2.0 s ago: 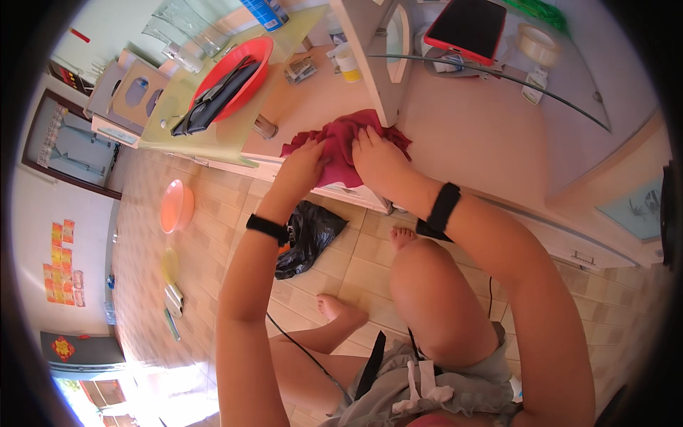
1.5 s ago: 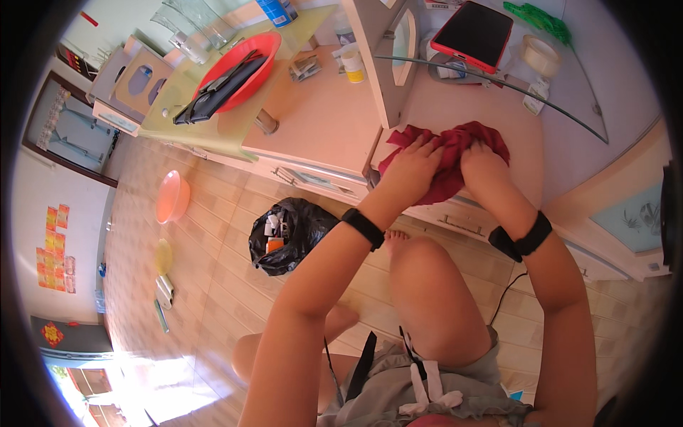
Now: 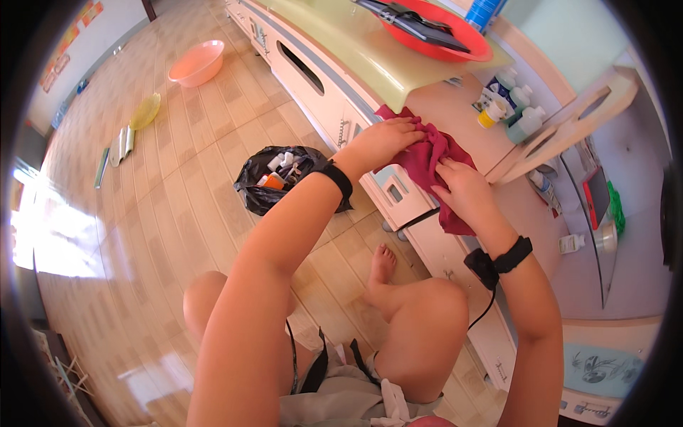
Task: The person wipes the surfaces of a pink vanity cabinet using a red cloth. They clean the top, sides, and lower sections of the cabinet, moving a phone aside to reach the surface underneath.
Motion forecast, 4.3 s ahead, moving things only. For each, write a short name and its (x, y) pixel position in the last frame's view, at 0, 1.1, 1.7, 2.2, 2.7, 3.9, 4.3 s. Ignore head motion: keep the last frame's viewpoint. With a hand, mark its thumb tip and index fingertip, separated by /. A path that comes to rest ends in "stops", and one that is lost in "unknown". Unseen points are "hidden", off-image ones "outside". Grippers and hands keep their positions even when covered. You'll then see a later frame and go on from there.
red cloth: (429, 160) (350, 87) (358, 104) (356, 149) (338, 155) (363, 171) (381, 176)
left hand: (404, 143)/(421, 132) (345, 78)/(357, 67) (348, 99)/(353, 93) (332, 138)/(340, 134) (305, 158)/(319, 146) (329, 158)/(349, 150) (341, 161)/(366, 151)
right hand: (437, 188)/(437, 166) (366, 91)/(371, 84) (384, 121)/(386, 113) (382, 187)/(373, 174) (373, 188)/(359, 174) (394, 223)/(378, 203) (411, 231)/(397, 212)

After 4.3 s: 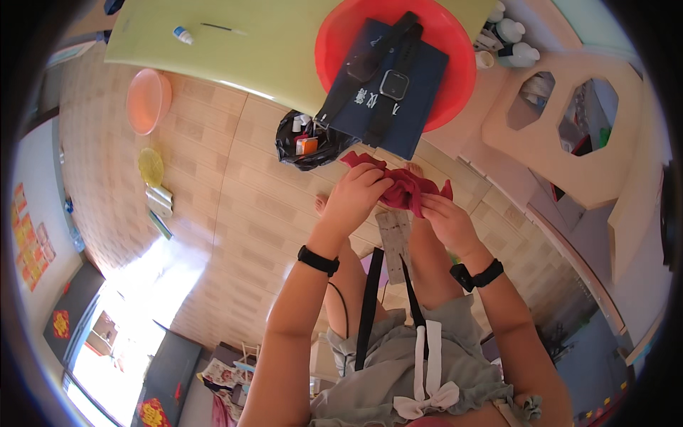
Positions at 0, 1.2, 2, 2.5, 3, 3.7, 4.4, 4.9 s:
red cloth: (403, 187) (383, 231) (309, 257) (249, 145) (159, 58) (240, 31) stops
left hand: (376, 191)/(388, 179) (354, 224)/(374, 222) (287, 242)/(307, 248) (208, 134)/(229, 118) (142, 64)/(152, 50) (224, 38)/(240, 12) stops
right hand: (430, 214)/(420, 206) (387, 265)/(387, 252) (305, 285)/(307, 277) (266, 197)/(266, 180) (166, 80)/(166, 70) (250, 63)/(271, 32) stops

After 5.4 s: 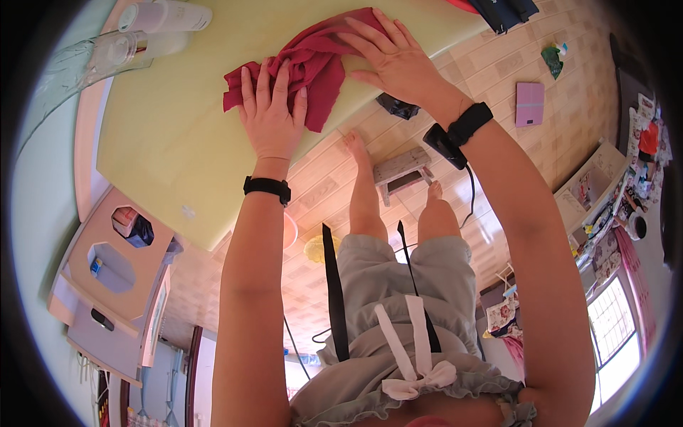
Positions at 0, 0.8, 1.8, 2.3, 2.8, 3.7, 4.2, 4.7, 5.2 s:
red cloth: (309, 64) (310, 65) (309, 68) (310, 66) (312, 66) (315, 63) (289, 77) (342, 89) (246, 159)
left hand: (304, 88)/(287, 61) (301, 88)/(287, 61) (303, 88)/(292, 61) (301, 90)/(285, 64) (303, 88)/(287, 62) (303, 86)/(289, 59) (283, 91)/(270, 68) (309, 111)/(313, 85) (228, 180)/(219, 162)

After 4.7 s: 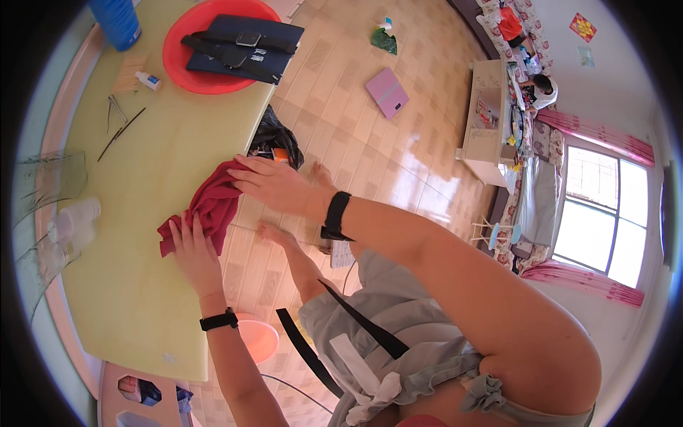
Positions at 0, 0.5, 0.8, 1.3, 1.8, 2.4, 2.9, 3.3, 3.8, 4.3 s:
red cloth: (211, 205) (183, 296) (177, 256) (163, 201) (180, 307) (188, 286) (204, 213) (209, 213) (205, 212) (215, 185)
left hand: (202, 235)/(192, 214) (182, 319)/(168, 307) (187, 271)/(165, 265) (171, 223)/(151, 209) (189, 324)/(168, 321) (197, 302)/(177, 303) (216, 237)/(195, 235) (212, 243)/(198, 231) (202, 246)/(195, 235) (212, 213)/(209, 203)
right hand: (251, 192)/(235, 185) (202, 286)/(185, 294) (202, 240)/(179, 241) (181, 194)/(162, 176) (198, 296)/(180, 304) (212, 261)/(194, 273) (231, 181)/(209, 190) (243, 167)/(221, 173) (228, 164)/(215, 175) (238, 159)/(234, 163)

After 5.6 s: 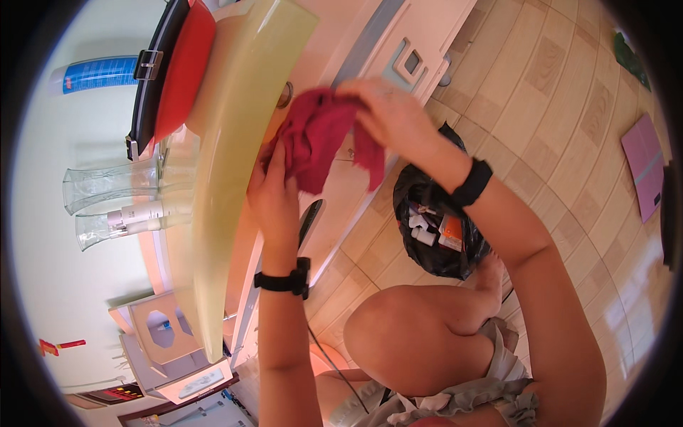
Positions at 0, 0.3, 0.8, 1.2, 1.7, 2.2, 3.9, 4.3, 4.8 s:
red cloth: (318, 133) (342, 46) (289, 162) (353, 42) (336, 87) (368, 46) (405, 116) (377, 169) (375, 151)
left hand: (282, 170)/(282, 138) (314, 93)/(311, 54) (270, 210)/(263, 178) (325, 90)/(321, 52) (303, 124)/(306, 83) (333, 87)/(338, 59) (387, 130)/(395, 117) (370, 193)/(379, 175) (348, 181)/(360, 164)
right hand: (360, 110)/(343, 95) (367, 17)/(345, 4) (320, 148)/(303, 145) (399, 19)/(383, 7) (365, 75)/(354, 55) (407, 26)/(396, 3) (416, 104)/(417, 102) (375, 171)/(374, 171) (392, 154)/(394, 139)

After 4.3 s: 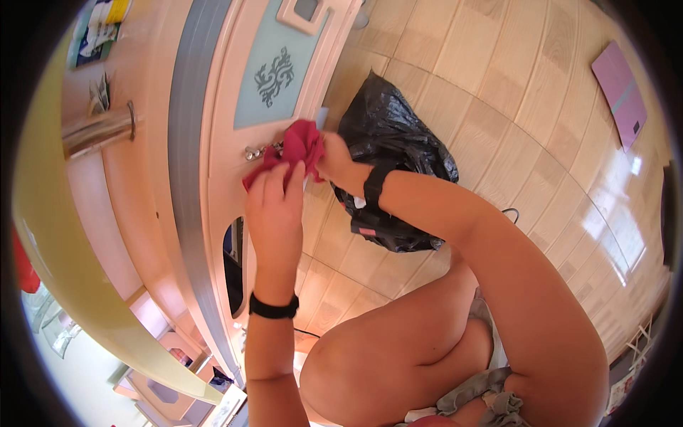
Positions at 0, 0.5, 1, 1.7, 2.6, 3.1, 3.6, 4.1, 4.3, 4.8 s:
red cloth: (299, 149) (287, 131) (271, 137) (240, 192) (269, 139) (271, 137) (301, 197) (233, 354) (208, 404) (224, 402)
left hand: (294, 189)/(298, 163) (260, 184)/(268, 158) (254, 198)/(250, 171) (236, 215)/(231, 190) (247, 169)/(245, 135) (252, 153)/(250, 124) (292, 240)/(294, 213) (289, 337)/(262, 335) (258, 374)/(230, 369) (234, 385)/(216, 379)
right hand: (300, 149)/(301, 149) (313, 125)/(312, 106) (321, 100)/(309, 75) (267, 191)/(258, 180) (281, 126)/(270, 112) (282, 119)/(275, 108) (288, 143)/(265, 148) (162, 373)/(155, 371) outside outside

